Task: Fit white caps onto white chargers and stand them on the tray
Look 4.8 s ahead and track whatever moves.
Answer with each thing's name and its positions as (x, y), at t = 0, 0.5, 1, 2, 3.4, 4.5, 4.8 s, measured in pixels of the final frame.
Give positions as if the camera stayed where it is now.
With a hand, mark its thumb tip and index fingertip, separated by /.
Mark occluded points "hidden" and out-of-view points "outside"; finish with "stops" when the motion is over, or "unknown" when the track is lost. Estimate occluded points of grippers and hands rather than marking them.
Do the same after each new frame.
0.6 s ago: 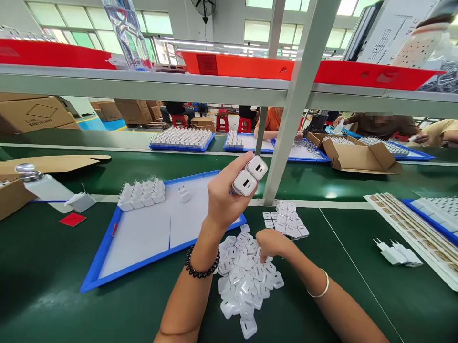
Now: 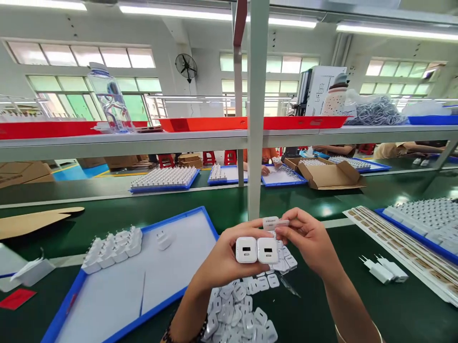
pair of white chargers: (256, 250) (253, 241) (259, 253) (260, 254) (266, 256) (272, 262) (265, 251)
white charger cap: (282, 224) (288, 235) (272, 244) (272, 245) (278, 251) (284, 258) (276, 246)
white charger cap: (270, 223) (257, 214) (262, 222) (265, 226) (273, 228) (277, 229) (275, 221)
left hand: (271, 269)/(275, 242) (267, 248)/(265, 223) (260, 250)/(268, 229) (261, 251)/(272, 231) (283, 267)/(283, 240) (285, 275)/(290, 246) (282, 265)/(284, 237)
right hand: (277, 226)/(282, 227) (285, 236)/(288, 246) (270, 252)/(280, 258) (269, 246)/(285, 259) (276, 231)/(285, 238) (273, 232)/(280, 232) (275, 227)/(278, 225)

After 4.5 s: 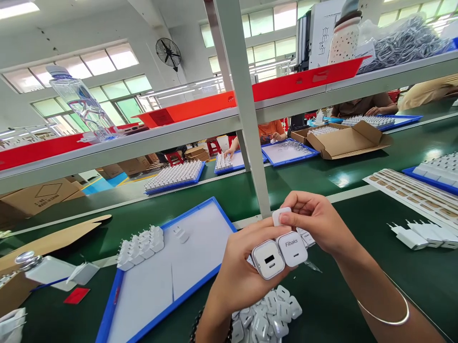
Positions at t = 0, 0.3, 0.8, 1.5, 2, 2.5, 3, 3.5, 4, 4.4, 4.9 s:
pair of white chargers: (280, 254) (269, 244) (268, 240) (271, 237) (265, 229) (248, 229) (251, 230) (255, 232) (256, 232) (259, 231) (259, 230)
white charger cap: (293, 249) (282, 237) (280, 234) (284, 231) (275, 220) (262, 217) (263, 215) (266, 214) stops
white charger cap: (281, 216) (278, 209) (274, 208) (272, 204) (287, 197) (294, 218) (270, 242) (262, 240) stops
white charger cap: hidden hidden hidden hidden (265, 199) (250, 201) (248, 202) (252, 204) stops
left hand: (296, 265)/(298, 235) (291, 256)/(288, 227) (289, 252)/(285, 225) (294, 249)/(288, 221) (281, 233)/(275, 210) (268, 226)/(261, 206) (264, 227)/(258, 205) (264, 226)/(260, 206) stops
right hand: (276, 221)/(286, 219) (278, 216)/(283, 211) (277, 212)/(279, 214) (280, 209)/(269, 212) (285, 200)/(279, 191) (284, 219)/(285, 221) (269, 246)/(278, 250) (262, 236)/(280, 255) (265, 238)/(284, 259) (267, 234)/(285, 256) (263, 234)/(283, 255)

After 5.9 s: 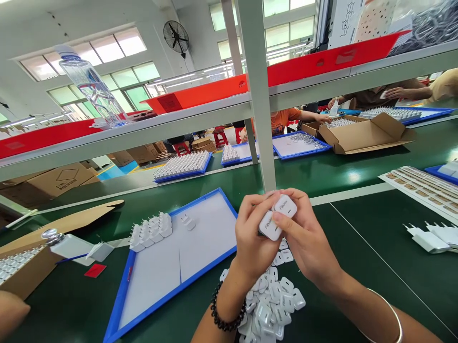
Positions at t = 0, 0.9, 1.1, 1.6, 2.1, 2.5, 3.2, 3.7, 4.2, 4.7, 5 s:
pair of white chargers: (278, 217) (183, 234) (172, 245) (170, 248) (166, 251) stops
pair of white chargers: hidden hidden hidden outside (418, 227) (301, 234) (254, 240) (263, 237) (260, 246) (250, 242) (242, 246)
white charger cap: hidden hidden hidden hidden hidden hidden (262, 203) (266, 208) (269, 214) (293, 195) (285, 222)
left hand: (283, 216)/(283, 196) (203, 235)/(200, 226) (193, 245)/(191, 235) (191, 228)/(197, 220) (261, 216)/(257, 191) (296, 243)/(303, 220) (261, 225)/(267, 209) (261, 231)/(275, 214) (283, 252)/(282, 228) (276, 244)/(270, 218) (265, 235)/(261, 217)
right hand: (274, 212)/(284, 196) (308, 192)/(299, 182) (312, 194)/(301, 187) (354, 188)/(358, 176) (404, 227)/(418, 221) (297, 245)/(295, 226) (253, 241)/(258, 204) (259, 241)/(266, 218) (273, 217)/(276, 217) (287, 196)/(292, 194) (279, 230)/(293, 239)

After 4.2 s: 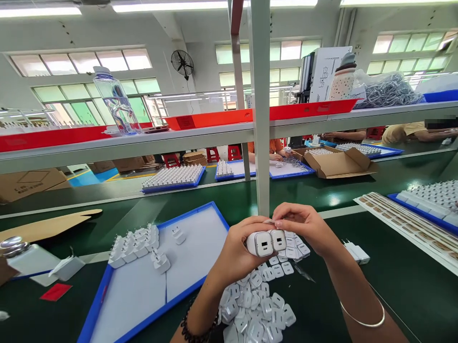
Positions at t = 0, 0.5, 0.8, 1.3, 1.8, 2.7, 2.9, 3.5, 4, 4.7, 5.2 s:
pair of white chargers: (267, 242) (262, 236) (258, 235) (268, 244) (269, 243) (267, 243) (262, 241) (228, 222) (238, 224) (250, 229) (253, 231)
white charger cap: (270, 221) (290, 205) (285, 226) (276, 235) (276, 235) (275, 235) (271, 233) (237, 212) (246, 215) (257, 218) (259, 219)
white charger cap: hidden hidden hidden hidden hidden hidden hidden hidden (261, 225) (259, 241) (257, 241)
left hand: (282, 254)/(281, 233) (276, 246)/(272, 223) (267, 238)/(266, 221) (268, 241)/(270, 225) (269, 241)/(273, 225) (272, 247)/(274, 226) (274, 247)/(272, 225) (243, 224)/(233, 205) (251, 226)/(242, 207) (254, 230)/(255, 213) (254, 232)/(258, 215)
right hand: (274, 222)/(276, 223) (286, 205)/(289, 205) (281, 230)/(291, 240) (276, 245)/(291, 251) (274, 237)/(292, 249) (270, 226)/(293, 242) (264, 233)/(290, 244) (241, 256)/(243, 255) (257, 230)/(250, 227) (262, 242)/(268, 251) (260, 238)/(271, 252)

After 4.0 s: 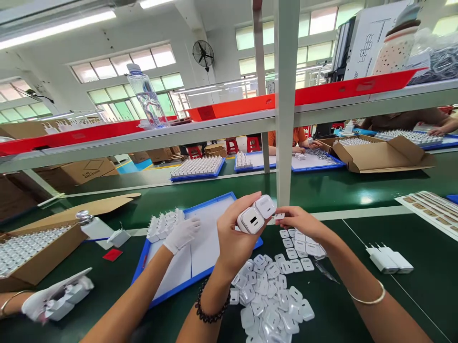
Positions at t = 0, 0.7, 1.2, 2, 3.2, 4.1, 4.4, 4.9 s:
pair of white chargers: (257, 214) (267, 221) (271, 223) (275, 224) (270, 219) (223, 224) (210, 226) (210, 226)
pair of white chargers: (389, 259) (389, 259) (389, 259) (389, 259) (389, 259) (389, 259) (389, 252) (308, 230)
white charger cap: (266, 206) (277, 209) (279, 210) (283, 212) (282, 214) hidden hidden hidden
white charger cap: (279, 216) (279, 233) (277, 232) (278, 230) (266, 223) hidden hidden hidden
left hand: (270, 217)/(261, 198) (273, 222)/(275, 204) (273, 223)/(279, 206) (276, 223)/(282, 207) (282, 224)/(277, 205) (231, 227)/(237, 216) (247, 215)/(252, 194) (301, 242)/(316, 227)
right hand: (275, 221)/(268, 218) (282, 234)/(287, 244) (279, 229)/(291, 245) (275, 227)/(293, 246) (263, 239)/(279, 197) (309, 210)/(308, 193) (381, 253)/(401, 243) (304, 248)/(298, 205)

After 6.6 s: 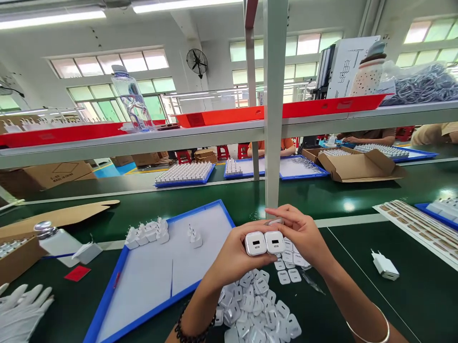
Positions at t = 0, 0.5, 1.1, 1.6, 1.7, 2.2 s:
pair of white chargers: (265, 243) (263, 231) (261, 240) (264, 244) stops
white charger cap: (276, 221) (287, 217) (281, 233) (274, 235) stops
white charger cap: hidden (277, 212) (267, 215) (268, 217) stops
left hand: (280, 263)/(281, 233) (280, 245)/(272, 214) (271, 242)/(272, 220) (269, 243)/(273, 222) (268, 243)/(273, 222) (269, 245)/(275, 226)
right hand: (271, 225)/(263, 213) (281, 219)/(287, 218) (282, 234)/(295, 250) (277, 235)/(289, 252) stops

